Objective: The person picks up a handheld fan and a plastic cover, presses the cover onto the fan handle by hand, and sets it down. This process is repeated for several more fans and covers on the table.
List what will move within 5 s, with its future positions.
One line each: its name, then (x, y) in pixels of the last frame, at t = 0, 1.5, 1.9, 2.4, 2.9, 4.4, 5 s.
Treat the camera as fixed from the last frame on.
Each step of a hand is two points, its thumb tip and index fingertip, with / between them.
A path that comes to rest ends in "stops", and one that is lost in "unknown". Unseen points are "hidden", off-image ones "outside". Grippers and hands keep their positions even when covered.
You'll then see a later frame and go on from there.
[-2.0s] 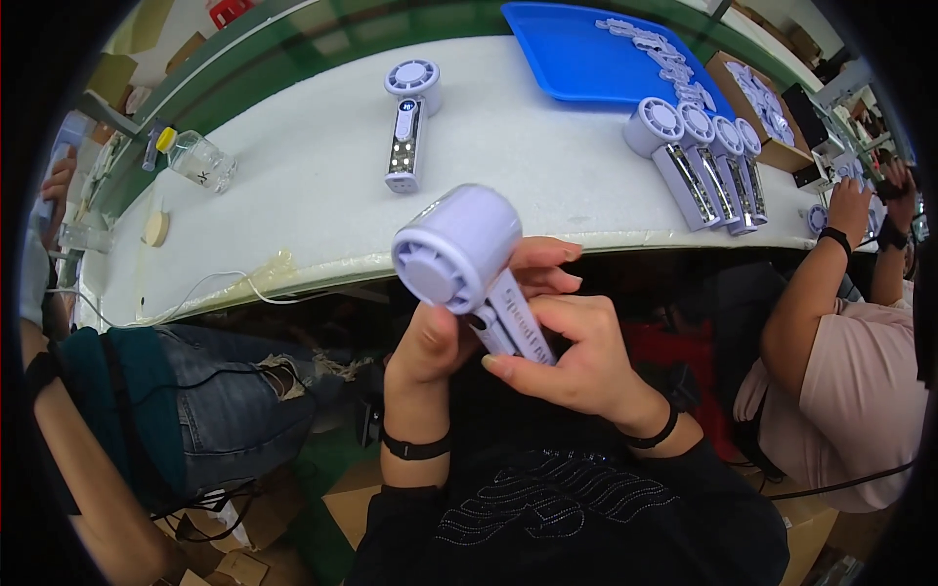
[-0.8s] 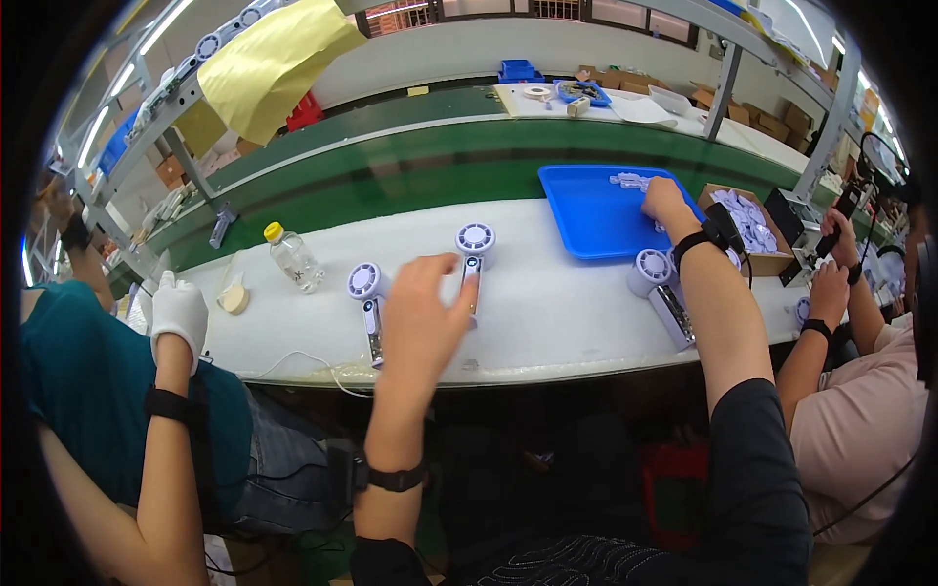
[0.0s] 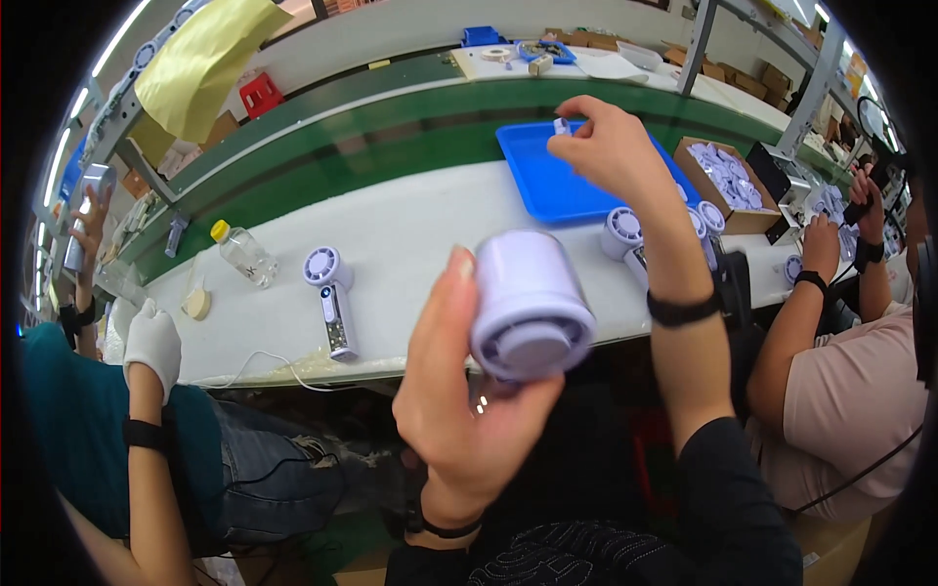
lavender handheld fan: (522, 322) (379, 274) (382, 267) stops
lavender handheld fan: hidden (604, 257) (604, 257) (533, 312) (538, 316) (540, 322) (536, 324)
small lavender plastic cover: (561, 127) (522, 293) (594, 336) (553, 302) (550, 319) (555, 326) (552, 327)
left hand: (535, 336)/(453, 262) (408, 265)/(351, 232) (565, 253)/(560, 186) (515, 327)/(506, 265) (534, 328)/(541, 309) (539, 348)/(545, 315) (539, 349)/(543, 321)
right hand: (558, 146)/(563, 120) (521, 300)/(505, 269) (582, 362)/(587, 333) (561, 324)/(563, 303) (564, 338)/(559, 321) (569, 339)/(565, 322) (564, 355)/(561, 325)

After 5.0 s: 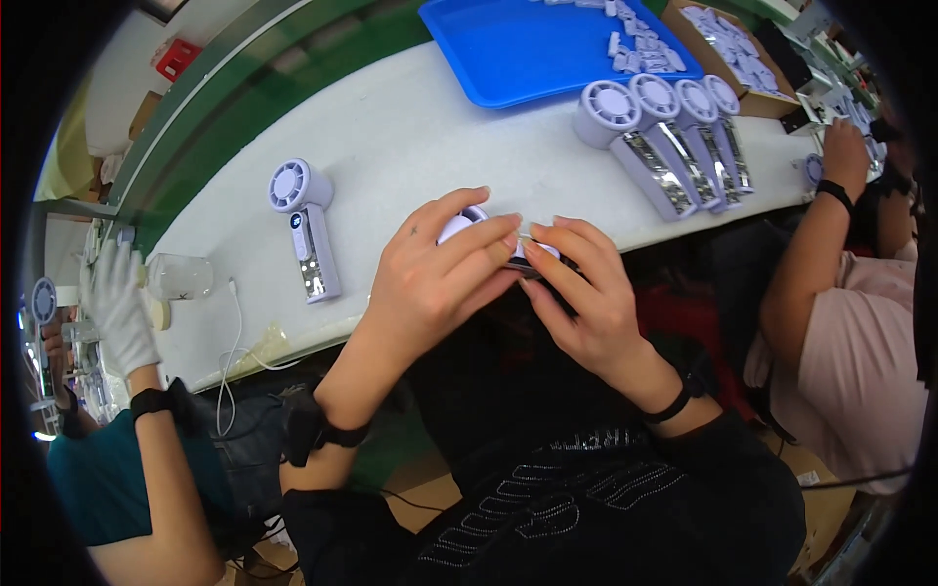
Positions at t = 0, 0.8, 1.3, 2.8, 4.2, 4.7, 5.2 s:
lavender handheld fan: (501, 246) (529, 242) (398, 291) (356, 179) hidden hidden hidden
small lavender plastic cover: (523, 246) (545, 245) (426, 310) hidden hidden hidden hidden
left hand: (510, 274)/(510, 244) (506, 258)/(523, 229) (386, 334)/(394, 220) (361, 162)/(320, 158) (533, 214)/(524, 174) (475, 202)/(448, 159) (451, 193)/(439, 173)
right hand: (543, 277)/(534, 247) (544, 265)/(554, 220) (445, 372)/(445, 286) (573, 33)/(572, 34) (528, 209)/(532, 177) (523, 239)/(531, 207) (500, 240)/(498, 220)

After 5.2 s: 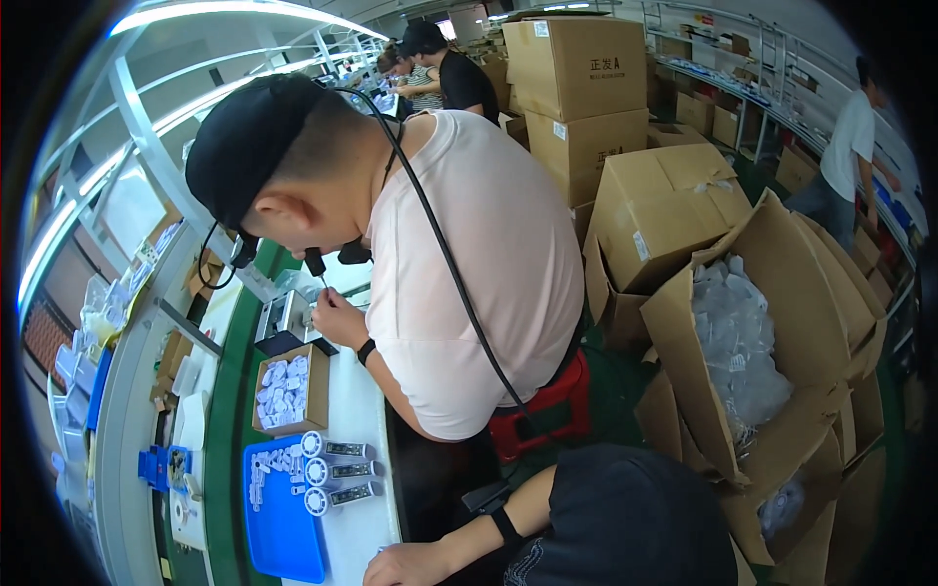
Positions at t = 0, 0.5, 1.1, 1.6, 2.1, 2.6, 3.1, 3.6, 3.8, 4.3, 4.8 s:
lavender handheld fan: hidden hidden outside outside outside outside outside outside (368, 584) outside outside
small lavender plastic cover: hidden hidden hidden (378, 579) (378, 576) (382, 576) (382, 577) (386, 577) (378, 571) (381, 583) outside
left hand: outside (387, 580)/(377, 573) outside outside/(365, 580) (391, 585)/(378, 579) outside/(379, 580) (391, 585)/(378, 582) outside/(381, 579) (396, 581)/(374, 572) outside outside
right hand: outside outside (401, 573)/(390, 572) (392, 565)/(380, 567) (391, 570)/(378, 573) (393, 569)/(383, 569) (393, 570)/(378, 570) (408, 571)/(383, 569) (402, 566)/(375, 563) (400, 576)/(369, 569) (320, 572)/(298, 554)

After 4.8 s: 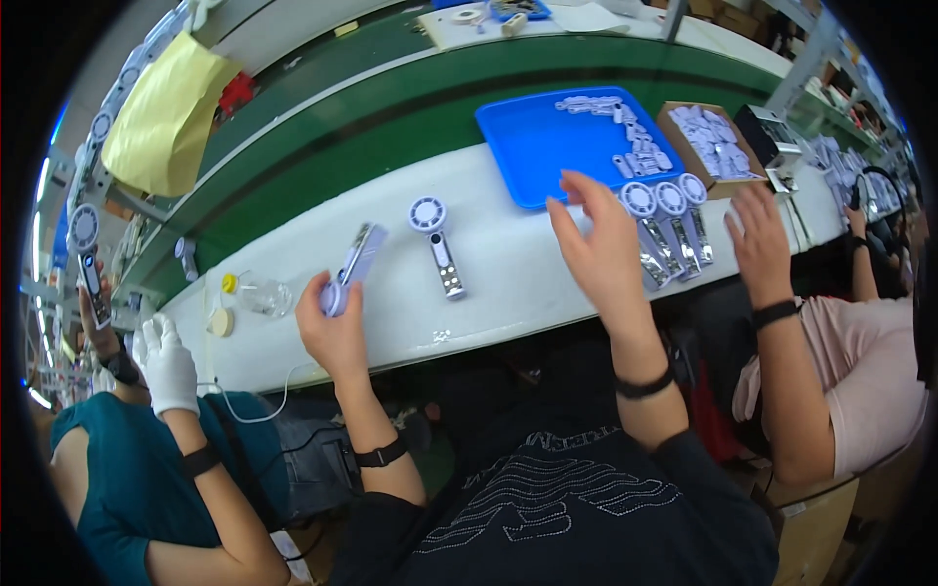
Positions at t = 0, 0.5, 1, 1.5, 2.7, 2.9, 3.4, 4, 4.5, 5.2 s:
lavender handheld fan: (626, 231) (626, 231) (592, 259) (528, 283) (532, 290) (532, 289) (527, 285) (535, 283) (379, 274) (385, 295)
small lavender plastic cover: hidden hidden (640, 249) (547, 276) (543, 287) (543, 286) (545, 286) (548, 279) (370, 262) (387, 280)
left hand: (358, 287)/(325, 273) (544, 252)/(540, 220) (571, 275)/(566, 225) (518, 286)/(512, 254) (525, 298)/(533, 282) (526, 306)/(539, 284) (525, 306)/(537, 280) (531, 297)/(539, 267) (399, 288)/(374, 270) (618, 219)/(622, 182)
right hand: (554, 209)/(567, 175) (619, 137)/(616, 132) (630, 260)/(635, 237) (553, 287)/(545, 272) (555, 295)/(551, 282) (558, 298)/(551, 283) (555, 306)/(554, 277) (560, 302)/(563, 268) (628, 149)/(630, 142) (645, 138)/(652, 125)

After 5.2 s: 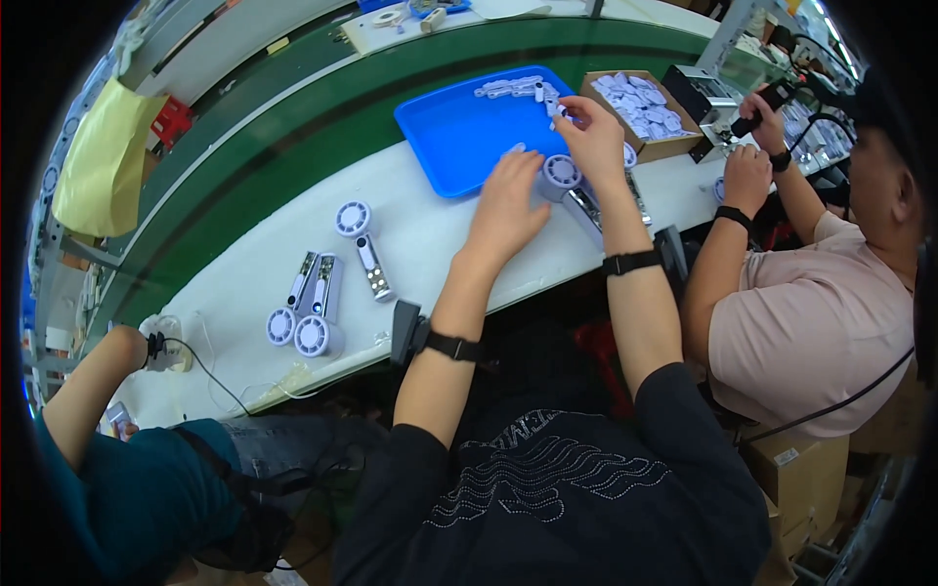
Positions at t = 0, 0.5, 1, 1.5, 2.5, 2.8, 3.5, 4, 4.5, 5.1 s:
lavender handheld fan: (573, 193) (536, 236) (474, 271) (472, 270) (477, 271) (476, 269) (476, 277) (472, 273) (464, 265) (469, 273)
small lavender plastic cover: (560, 113) (582, 215) (486, 274) (487, 266) (490, 270) (489, 268) (484, 268) (460, 262) (456, 255) (470, 272)
small lavender plastic cover: (550, 100) (505, 156) stops
left hand: (540, 201)/(539, 164) (511, 246)/(519, 201) (473, 282)/(466, 246) (475, 278)/(475, 260) (479, 281)/(479, 266) (477, 289)/(478, 266) (479, 282)/(472, 249) (461, 274)/(457, 254) (457, 267)/(454, 246) (475, 284)/(474, 261)
right hand: (559, 117)/(566, 104) (586, 222)/(594, 207) (501, 281)/(500, 268) (500, 271)/(496, 258) (507, 281)/(498, 265) (505, 289)/(499, 263) (506, 280)/(501, 258) (479, 268)/(477, 259) (474, 269)/(471, 262) (491, 283)/(487, 273)

